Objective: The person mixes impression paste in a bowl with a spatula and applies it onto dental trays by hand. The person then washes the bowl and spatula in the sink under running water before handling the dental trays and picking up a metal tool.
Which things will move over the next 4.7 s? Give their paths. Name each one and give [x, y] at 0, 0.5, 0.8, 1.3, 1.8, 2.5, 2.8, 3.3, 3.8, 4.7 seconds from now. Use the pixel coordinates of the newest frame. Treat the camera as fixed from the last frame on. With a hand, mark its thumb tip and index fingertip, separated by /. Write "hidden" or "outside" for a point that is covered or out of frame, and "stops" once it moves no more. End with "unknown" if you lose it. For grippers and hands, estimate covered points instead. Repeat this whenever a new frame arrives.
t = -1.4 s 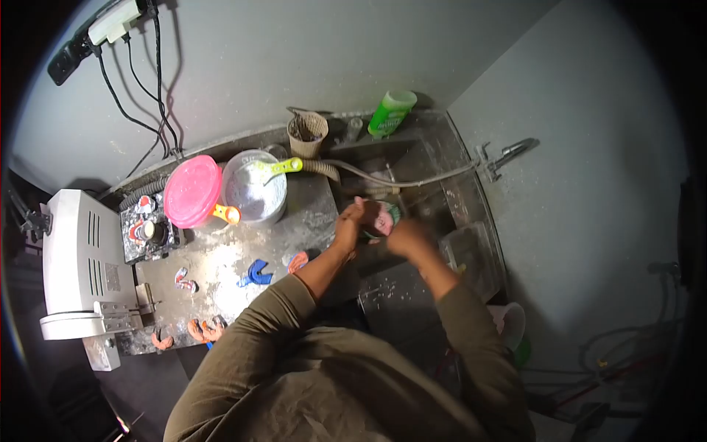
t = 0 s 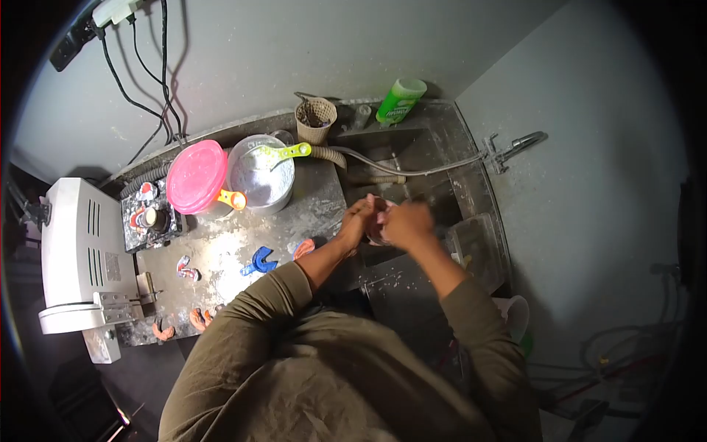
green mixing bowl: [379, 221] [378, 213] [383, 202] [372, 211] [379, 206] [382, 201] [386, 187] [375, 200] [382, 196] [379, 210]
pink spatula: [382, 217] [375, 226] [380, 215] [379, 217] [385, 231] [392, 201] [412, 180] [384, 210] [380, 222] [380, 214]
left hand: [371, 195]/[381, 202] [361, 191]/[371, 199] [369, 186]/[377, 184] [357, 190]/[370, 197] [369, 195]/[371, 185] [380, 177]/[385, 170] [377, 173]/[384, 168] [363, 182]/[374, 178] [375, 181]/[376, 174] [365, 192]/[372, 192]
right hand: [383, 231]/[390, 229] [381, 235]/[388, 230] [383, 207]/[386, 220] [384, 231]/[394, 227] [393, 212]/[404, 219] [399, 206]/[401, 203] [420, 190]/[425, 195] [390, 227]/[395, 228] [390, 206]/[393, 212] [375, 225]/[384, 229]

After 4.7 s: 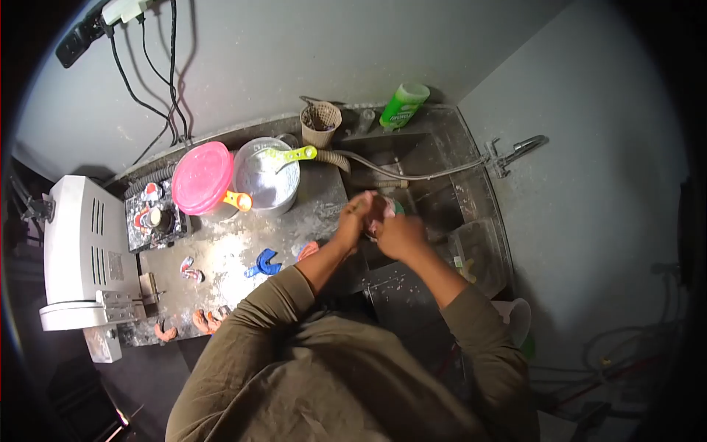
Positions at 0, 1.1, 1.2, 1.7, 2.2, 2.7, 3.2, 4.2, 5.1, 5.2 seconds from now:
green mixing bowl: [383, 213] [372, 216] [373, 230] [371, 236] [366, 236] [365, 235] [368, 217] [368, 198] [372, 210] [361, 199]
pink spatula: [384, 217] [378, 221] [380, 227] [377, 231] [376, 228] [376, 230] [385, 216] [376, 227] [366, 236] [369, 242]
left hand: [369, 194]/[377, 195] [355, 199]/[366, 198] [364, 204]/[373, 206] [361, 209]/[370, 210] [354, 207]/[363, 206] [355, 208]/[365, 210] [337, 196]/[350, 199] [369, 178]/[365, 165] [334, 186]/[350, 181] [323, 179]/[349, 176]
right hand: [379, 227]/[388, 232] [379, 231]/[390, 235] [380, 218]/[392, 225] [373, 236]/[380, 237] [373, 224]/[387, 228] [371, 233]/[384, 235] [379, 214]/[389, 219] [374, 213]/[376, 231] [379, 240]/[368, 247] [386, 250]/[372, 260]

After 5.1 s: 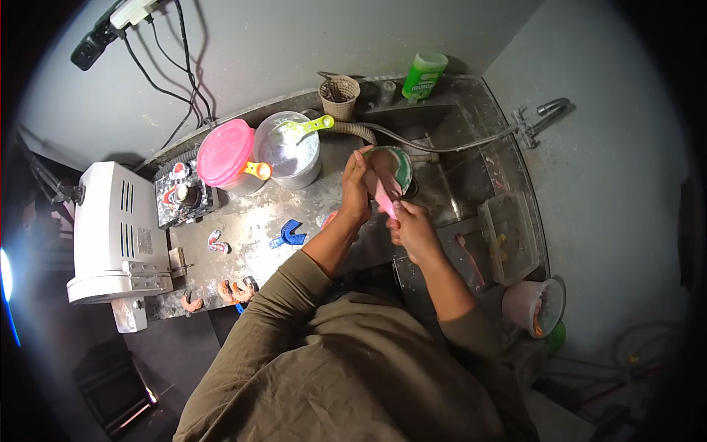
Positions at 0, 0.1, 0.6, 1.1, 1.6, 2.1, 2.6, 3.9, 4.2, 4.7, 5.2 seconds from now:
green mixing bowl: [388, 172] [376, 161] [393, 164] [378, 166] [397, 172] [391, 175] [359, 178] stops
pink spatula: [386, 201] [388, 207] [411, 195] [388, 209] [396, 203] [384, 201] [388, 229] [363, 236] [357, 226] [350, 213] [359, 201]
blue dental tray with pink impression: [328, 220] [328, 220] [328, 220] [328, 220] [328, 220] [328, 220] [328, 220] [328, 225] [330, 216] [330, 207] [322, 200]
left hand: [351, 152]/[369, 147] [339, 145]/[367, 142] [369, 145]/[381, 136] [351, 148]/[367, 140] [363, 155]/[382, 146] [341, 154]/[376, 151] [347, 166]/[351, 187] [323, 230]/[325, 222] [310, 211]/[323, 208] [309, 210]/[327, 186] [342, 229]/[312, 180]
right hand: [398, 204]/[387, 213] [405, 215]/[391, 226] [417, 203]/[413, 205] [405, 246]/[406, 212] [398, 217]/[396, 199] [395, 212]/[379, 217] [406, 233]/[389, 237] [383, 238]/[384, 246] [381, 225]/[382, 232] [378, 220]/[382, 222] [385, 216]/[385, 214]

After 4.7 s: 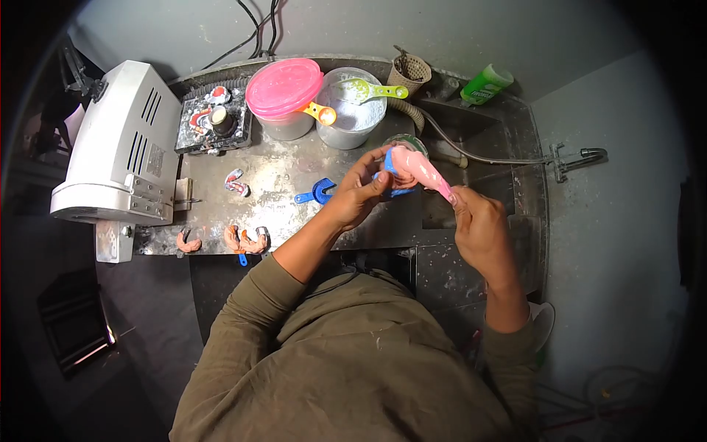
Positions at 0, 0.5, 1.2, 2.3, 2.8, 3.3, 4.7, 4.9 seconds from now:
pink spatula: [435, 181] [452, 172] [440, 172] [424, 162] [446, 161] stops
blue dental tray with pink impression: [399, 171] [404, 162] [404, 151] [412, 106] [493, 105] [511, 158] [500, 156] [504, 158]
left hand: [385, 167]/[397, 151] [420, 195]/[394, 138] [420, 189]/[384, 128] [389, 133]/[367, 101] [475, 121]/[440, 106] [471, 121]/[470, 154] [459, 107]/[472, 155] [478, 119]/[481, 153]
right hand: [456, 197]/[458, 200] [469, 195]/[465, 192] [455, 199]/[455, 186] [448, 155]/[452, 141] [509, 195]/[509, 194] [506, 218]/[505, 167] [542, 181]/[532, 163] [534, 199]/[525, 166]

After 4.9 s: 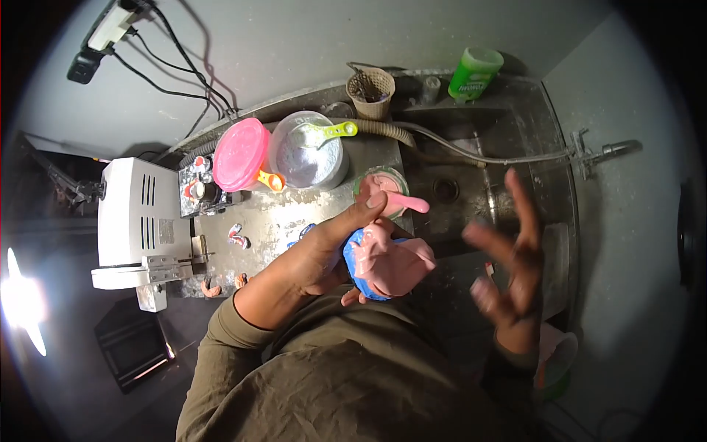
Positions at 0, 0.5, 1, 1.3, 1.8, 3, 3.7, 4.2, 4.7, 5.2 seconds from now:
blue dental tray with pink impression: [386, 262] [379, 274] [370, 216] [371, 222] [370, 225] [358, 300] [335, 342] [326, 363] [327, 352] [306, 348]
left hand: [373, 191]/[413, 215] [376, 208]/[403, 256] [377, 296]/[346, 165] [383, 301]/[339, 175] [379, 306]/[327, 179] [305, 358]/[360, 234] [255, 369]/[350, 276] [242, 367]/[352, 304] [253, 331]/[345, 328] [227, 317]/[332, 330]
right hand: [489, 274]/[478, 225] [456, 312]/[424, 270] [406, 317]/[419, 220] [415, 323]/[406, 227] [489, 256]/[512, 188] [423, 335]/[384, 305] [408, 355]/[369, 328] [391, 359]/[353, 340] [412, 322]/[385, 262] [526, 224]/[537, 211]

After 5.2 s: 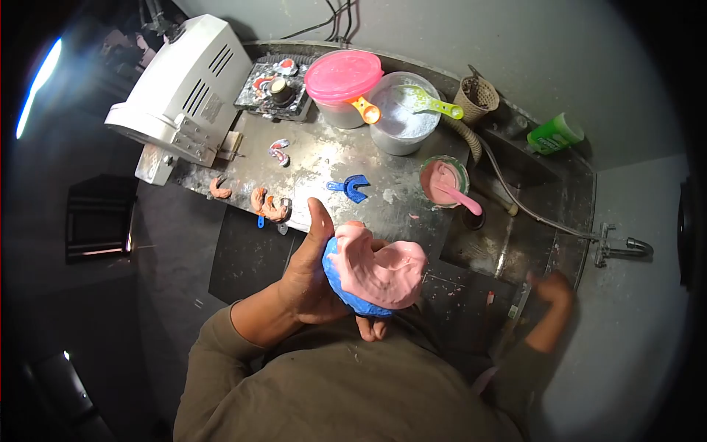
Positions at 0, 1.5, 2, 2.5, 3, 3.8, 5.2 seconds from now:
blue dental tray with pink impression: [374, 271] [398, 272] [403, 270] [399, 262] [402, 252] [399, 234] [397, 224]
left hand: [293, 197]/[409, 262] [362, 196]/[409, 257] [367, 214]/[418, 260] [366, 217]/[417, 245] [361, 219]/[426, 239] [330, 168]/[427, 226] [437, 151]/[438, 170]
right hand: [540, 273]/[550, 269] [458, 318]/[433, 270] [456, 301]/[441, 235] [436, 310]/[431, 254] [427, 305]/[427, 256] [416, 301]/[432, 227] [463, 202]/[469, 194]

